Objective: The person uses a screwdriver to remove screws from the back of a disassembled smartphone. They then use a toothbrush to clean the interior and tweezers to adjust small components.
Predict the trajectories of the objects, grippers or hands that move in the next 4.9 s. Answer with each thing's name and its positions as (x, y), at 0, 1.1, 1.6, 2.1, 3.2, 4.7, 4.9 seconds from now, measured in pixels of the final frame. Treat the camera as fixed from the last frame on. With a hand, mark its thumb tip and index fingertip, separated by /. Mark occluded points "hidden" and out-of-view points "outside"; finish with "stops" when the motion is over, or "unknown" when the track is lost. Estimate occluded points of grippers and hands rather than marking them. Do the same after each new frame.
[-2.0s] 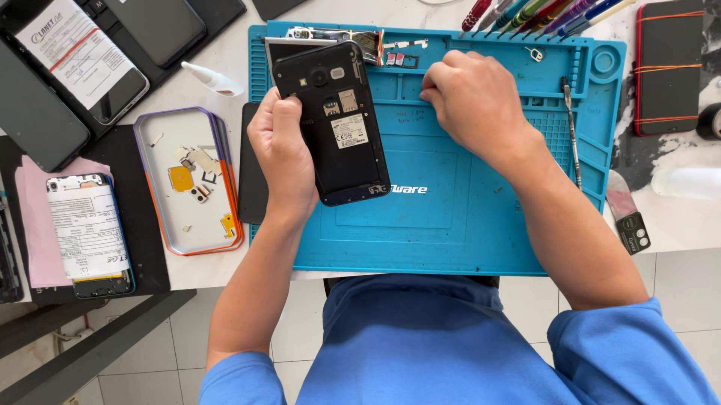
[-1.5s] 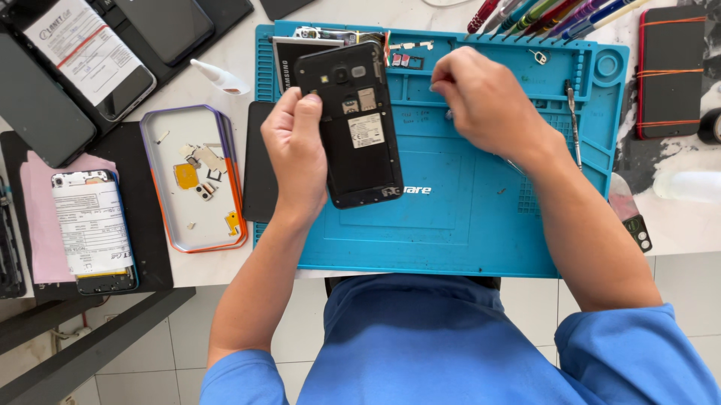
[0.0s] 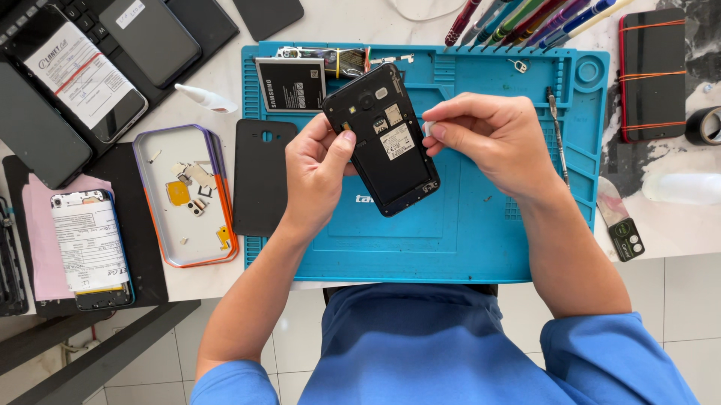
black smartphone with open back: (383, 139) (385, 144) (383, 142) (390, 139) (394, 141) (394, 155) (394, 159)
small white SIM card: (428, 129) (437, 124) (435, 128) (402, 143) (403, 147) (397, 158) (398, 162)
left hand: (349, 132)/(360, 124) (348, 132)/(359, 122) (346, 141)/(354, 126) (370, 156)/(371, 150) (383, 167)/(375, 160) (394, 166)/(391, 145) (398, 171)/(395, 144)
right hand: (432, 130)/(429, 120) (444, 120)/(440, 111) (442, 126)/(439, 117) (411, 143)/(406, 136) (409, 146)/(408, 140) (405, 154)/(402, 150) (405, 158)/(402, 154)

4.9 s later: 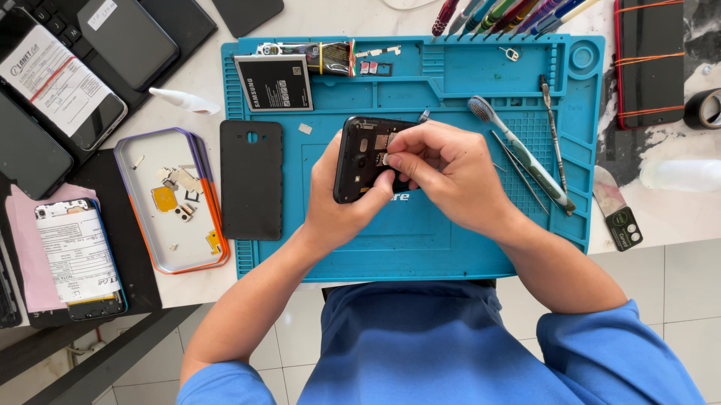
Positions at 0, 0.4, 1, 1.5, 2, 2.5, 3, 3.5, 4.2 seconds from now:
black smartphone with open back: (381, 156) (381, 158) (380, 164) (379, 164) (381, 154) (392, 153) (397, 160) (386, 146) (384, 148)
small white SIM card: (385, 160) (385, 162) (384, 165) (385, 166) (389, 156) (422, 143) (435, 138) (425, 134) (389, 153)
left hand: (385, 169)/(381, 141) (389, 173)/(385, 139) (386, 171)/(385, 143) (387, 172)/(385, 148) (383, 172)/(372, 150) (379, 158)/(363, 132) (377, 147)/(365, 129) (378, 160)/(361, 129) (395, 174)/(376, 134)
right hand: (393, 155)/(389, 151) (393, 157)/(392, 150) (392, 159)/(393, 153) (392, 160)/(391, 155) (400, 155)/(398, 150) (430, 142)/(427, 133) (441, 136)/(438, 128) (432, 133)/(430, 121) (398, 150)/(395, 146)

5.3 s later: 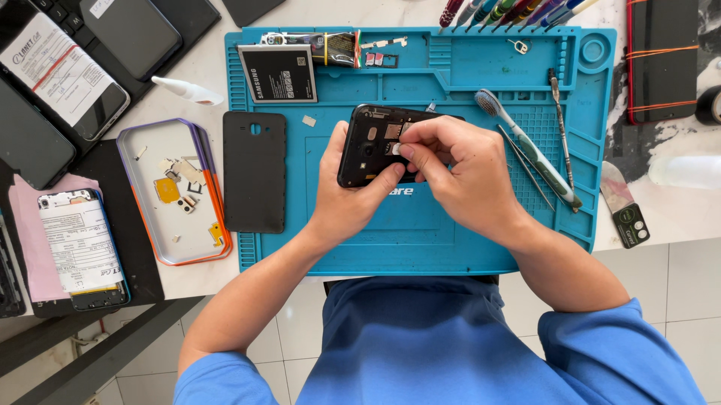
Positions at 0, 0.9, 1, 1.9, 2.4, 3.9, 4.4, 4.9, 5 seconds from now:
black smartphone with open back: (389, 143) (386, 148) (386, 150) (389, 142) (388, 141) (379, 167) (258, 121) (201, 120) (211, 118)
small white SIM card: (397, 149) (392, 152) (391, 153) (387, 154) (382, 148) hidden (228, 107) (165, 107) (176, 106)
gray-blue precision screwdriver: (431, 108) (431, 108) (431, 108) hidden hidden hidden (440, 123) (466, 66) (468, 68)
left hand: (400, 164)/(379, 149) (397, 164)/(384, 138) (391, 165)/(382, 140) (391, 162)/(374, 151) (389, 162)/(373, 135) (373, 145)/(359, 129) (190, 88)/(244, 83) (115, 113)/(181, 103) (126, 117)/(178, 77)
right hand: (408, 144)/(404, 144) (403, 144)/(401, 143) (402, 146)/(401, 144) (400, 149)/(399, 149) (406, 157)/(392, 149) (416, 157)/(408, 132) (450, 137)/(446, 121) (486, 73)/(473, 63) (475, 74)/(473, 56)

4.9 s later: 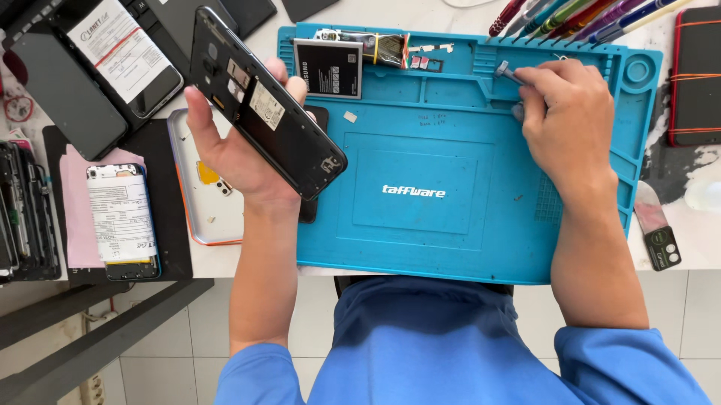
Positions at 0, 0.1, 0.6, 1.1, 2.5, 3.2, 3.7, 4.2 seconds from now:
black smartphone with open back: (265, 105) (271, 105) (272, 110) (292, 108) (419, 169) (422, 159) stops
small white SIM card: (235, 90) (242, 90) (245, 94) (275, 94) hidden hidden hidden hidden
gray-blue precision screwdriver: (515, 75) (518, 77) (543, 72) (543, 72) (543, 72) (571, 113) (551, 125) (543, 128)
left hand: (190, 92)/(252, 87) (195, 96)/(249, 63) (172, 102)/(256, 57) (207, 96)/(301, 60) (436, 152)/(435, 151) stops
right hand: (529, 85)/(517, 75) (518, 85)/(519, 67) (342, 126)/(354, 125) (367, 141)/(352, 147) (489, 102)/(485, 102) (531, 129)/(659, 86) (511, 140)/(612, 119) (504, 150)/(607, 120)

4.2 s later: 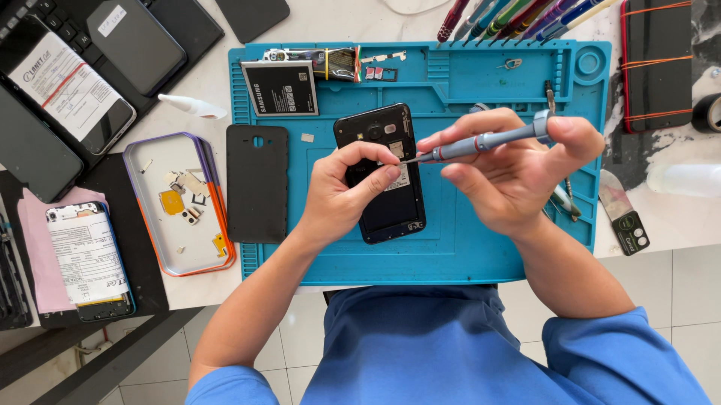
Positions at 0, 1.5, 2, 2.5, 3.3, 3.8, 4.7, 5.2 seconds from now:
black smartphone with open back: (381, 173) (410, 190) (403, 185) (406, 182) (406, 183) (406, 184) (387, 158) (371, 146)
small white SIM card: hidden hidden hidden (407, 158) (405, 158) (406, 159) (383, 135) (363, 122)
gray-blue precision screwdriver: (482, 143) (437, 163) (414, 175) (427, 173) (415, 171) (421, 170) (496, 101) (509, 79)
left hand: (397, 169)/(396, 164) (387, 205)/(391, 113) (389, 201)/(387, 113) (388, 199)/(388, 115) (391, 203)/(386, 114) (392, 204)/(389, 114) (369, 182)/(352, 88) (352, 171)/(328, 78)
right hand: (452, 164)/(537, 135) (427, 169)/(483, 159) (440, 171)/(448, 170) (404, 189)/(477, 170) (420, 210)/(474, 161) (402, 187)/(481, 159) (502, 110)/(496, 82) (459, 105)/(463, 100)

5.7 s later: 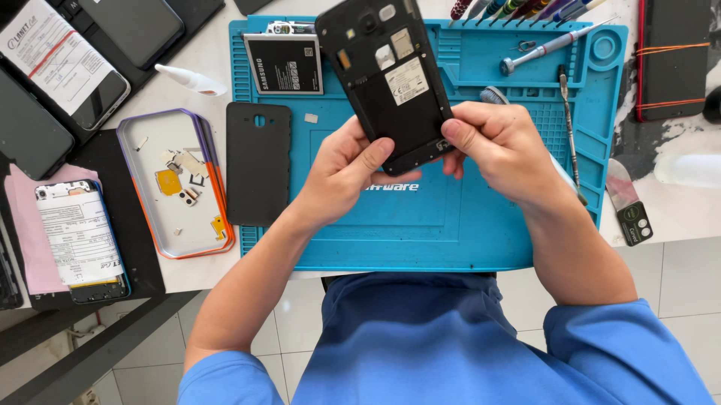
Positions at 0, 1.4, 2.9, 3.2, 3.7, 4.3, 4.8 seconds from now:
black smartphone with open back: (386, 81) (339, 108) (298, 105) (293, 101) (288, 99) (291, 99) (302, 103)
small white SIM card: (384, 56) (342, 103) (296, 91) (287, 88) (277, 86) (276, 83) (287, 84)
toothbrush: (554, 164) (523, 139) (407, 187) (405, 185) (388, 191) (390, 188) (380, 208)
left hand: (388, 145)/(402, 115) (355, 122)/(380, 89) (231, 130)/(340, 73) (224, 126)/(329, 72) (216, 121)/(322, 71) (216, 116)/(316, 62) (232, 110)/(324, 65)
right hand: (451, 124)/(438, 143) (537, 166)/(538, 139) (435, 208)/(431, 181) (430, 207)/(427, 183) (425, 212)/(412, 193) (417, 209)/(413, 189) (407, 222)/(397, 202)

